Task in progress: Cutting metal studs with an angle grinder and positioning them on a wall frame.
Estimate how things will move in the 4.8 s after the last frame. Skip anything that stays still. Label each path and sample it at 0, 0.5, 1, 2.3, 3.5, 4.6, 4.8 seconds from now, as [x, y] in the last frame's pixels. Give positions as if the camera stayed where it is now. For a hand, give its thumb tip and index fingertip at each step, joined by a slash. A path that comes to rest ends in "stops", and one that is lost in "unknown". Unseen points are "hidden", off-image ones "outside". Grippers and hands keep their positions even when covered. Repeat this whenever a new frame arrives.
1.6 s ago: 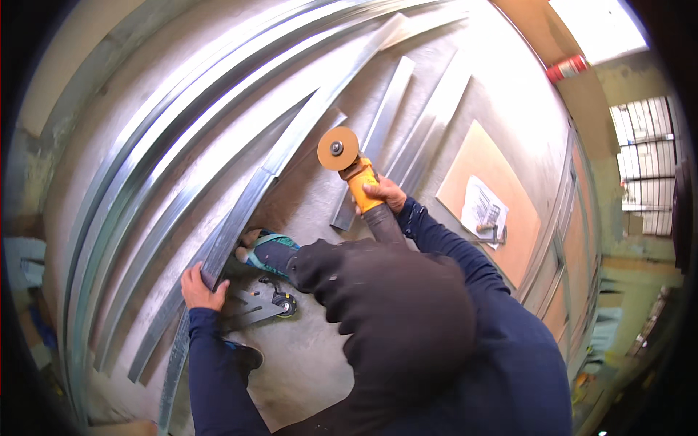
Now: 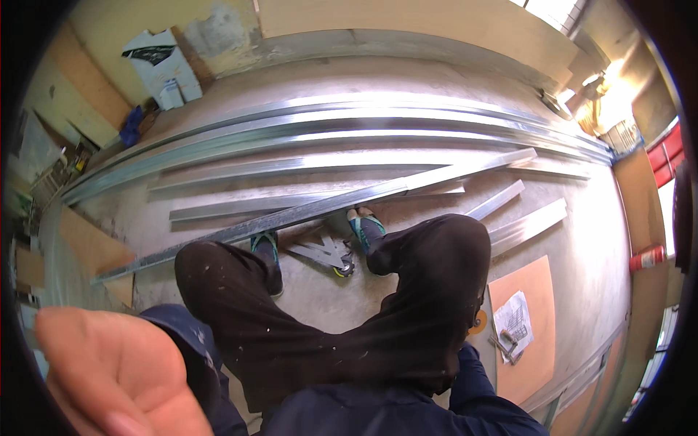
long galvanized metal stud: [278, 220] [278, 220] [278, 220] [278, 220] [248, 222] [45, 325] [59, 368]
clear safety glasses: hidden outside [251, 333] hidden hidden hidden hidden
right hand: [450, 332]/[460, 331] [560, 249]/[557, 223] [490, 240]/[489, 195] [391, 268]/[379, 238] [352, 204]/[346, 194] [99, 304]/[108, 290] [110, 350]/[120, 336]

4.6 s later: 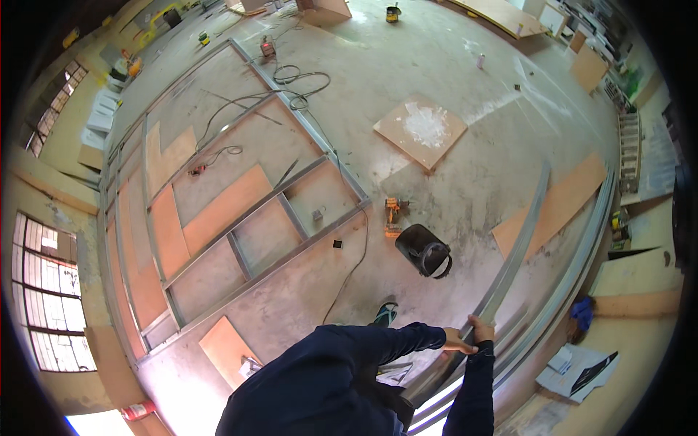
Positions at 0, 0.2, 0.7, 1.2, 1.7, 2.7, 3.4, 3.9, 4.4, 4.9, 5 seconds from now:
long galvanized metal stud: [491, 302] [475, 281] [384, 300] [400, 262] [379, 244] [346, 101] [275, 72] [225, 44] [252, 31] [241, 22] [236, 24]
left hand: [476, 350]/[457, 336] [445, 337]/[438, 318] [313, 356]/[318, 337] [238, 364]/[230, 338] [208, 305]/[209, 286] [224, 168]/[220, 156] [193, 164]/[189, 159] [161, 122]/[147, 114] [215, 148]/[216, 162] [169, 141]/[168, 145] [154, 127]/[154, 130]
right hand: [470, 315]/[471, 320] [455, 286]/[455, 293] [414, 277]/[405, 284] [468, 224]/[451, 231] [456, 219]/[453, 223] [420, 83]/[415, 91] [314, 45]/[312, 52] outside/[251, 2] outside [204, 11]/[210, 9] [200, 17]/[207, 13]

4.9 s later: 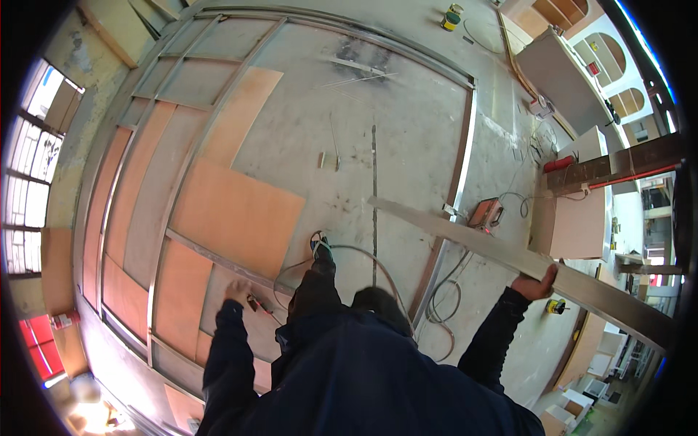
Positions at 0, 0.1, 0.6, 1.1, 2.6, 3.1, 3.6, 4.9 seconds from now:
long galvanized metal stud: [518, 258] [516, 244] [505, 192] [522, 170] [484, 227] [484, 237] [481, 204] [453, 205]
left hand: [247, 285]/[241, 283] [234, 250]/[231, 244] [253, 237]/[251, 231] [258, 186]/[256, 190] [262, 58]/[258, 63] [300, 45]/[295, 49] [301, 53]/[295, 57] [324, 34]/[323, 36]
right hand: [553, 267]/[558, 259] [541, 244]/[549, 242] [517, 183]/[530, 186] [543, 164]/[550, 166] [552, 248]/[551, 265] [537, 259]/[531, 272] [529, 210]/[535, 244] [498, 222]/[495, 244]

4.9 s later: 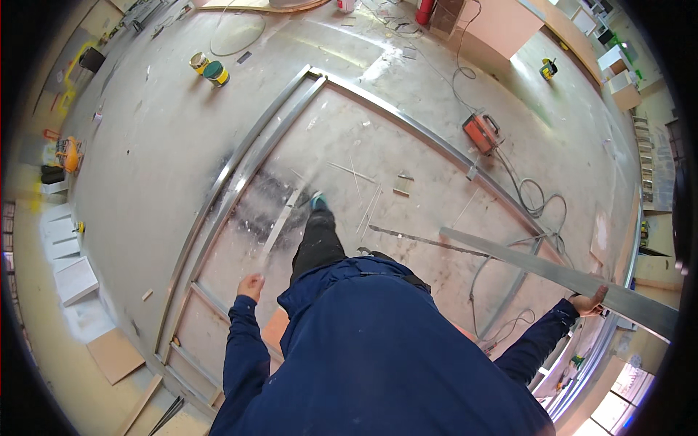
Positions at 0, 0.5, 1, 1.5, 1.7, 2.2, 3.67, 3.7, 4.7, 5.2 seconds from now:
long galvanized metal stud: [567, 278] [560, 272] [551, 284] [535, 303] [528, 304] [509, 286] [373, 239] [371, 243] [388, 263] [408, 262]
left hand: [263, 278]/[261, 275] [259, 263]/[256, 257] [227, 271]/[228, 274] [231, 213]/[232, 214] [228, 211]/[229, 211] [247, 152]/[247, 156] [386, 235]/[361, 247] [387, 237]/[364, 248] [379, 266]/[374, 257] [404, 271]/[400, 263]
right hand: [603, 283]/[603, 278] [595, 280]/[600, 272] [584, 292]/[585, 296] [568, 319]/[566, 325] [565, 328]/[563, 335] [533, 294]/[531, 308] [314, 211]/[324, 244] [312, 210]/[324, 243] [321, 165]/[302, 184] [343, 191]/[332, 211]

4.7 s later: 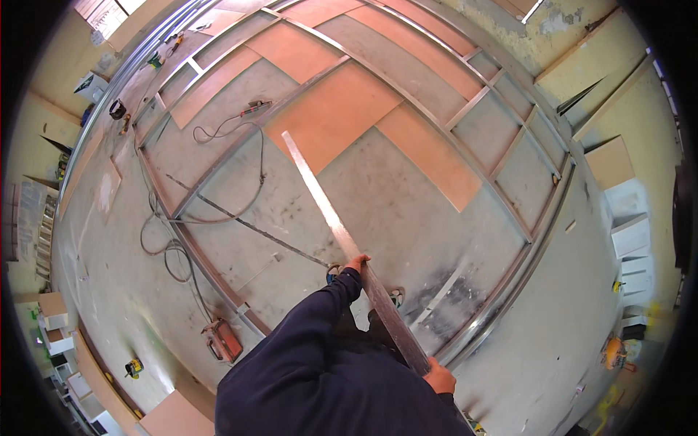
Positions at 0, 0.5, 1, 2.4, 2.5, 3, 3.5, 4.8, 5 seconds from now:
long galvanized metal stud: [359, 262] [339, 260] [322, 290] [328, 272] [340, 272] [358, 273] [364, 276] [359, 267] [368, 266]
left hand: [363, 252]/[364, 259] [339, 242]/[341, 250] [324, 279]/[324, 287] [326, 255]/[328, 261] [338, 254]/[338, 259] [355, 254]/[354, 261] [361, 273]/[350, 263] [342, 246]/[343, 239] [350, 238]/[344, 237]
right hand: [413, 375]/[432, 359] [401, 355]/[412, 335] [414, 371]/[420, 353] [421, 411]/[432, 394] [428, 422]/[440, 405] [451, 407]/[458, 390] [443, 359]/[445, 343] [416, 307]/[417, 300] [413, 315]/[413, 315]

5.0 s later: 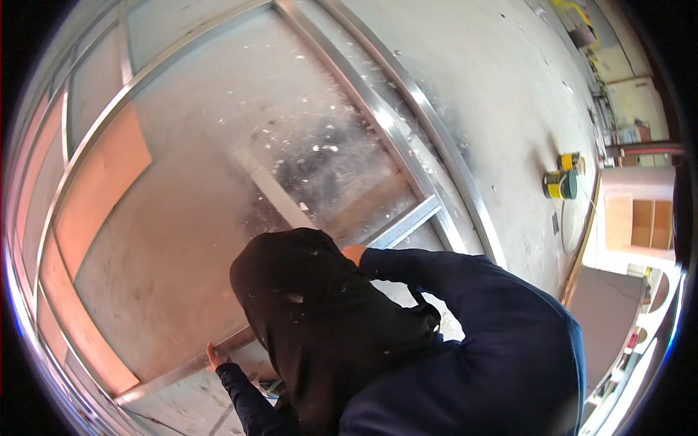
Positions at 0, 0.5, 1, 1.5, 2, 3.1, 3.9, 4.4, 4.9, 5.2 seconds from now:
long galvanized metal stud: [238, 340] [217, 341] [228, 338] [235, 313] [234, 312] [228, 308] [222, 300] [178, 334] stops
left hand: [204, 344]/[207, 342] [208, 340]/[206, 347] [208, 350]/[204, 361] unknown
right hand: [341, 268]/[343, 263] [333, 276]/[321, 257] [250, 355]/[237, 356] [291, 320]/[280, 321] [317, 293]/[308, 293] [350, 242]/[344, 240] [437, 249]/[433, 239] [316, 409]/[316, 378] [196, 354]/[202, 334] [66, 315]/[74, 301]

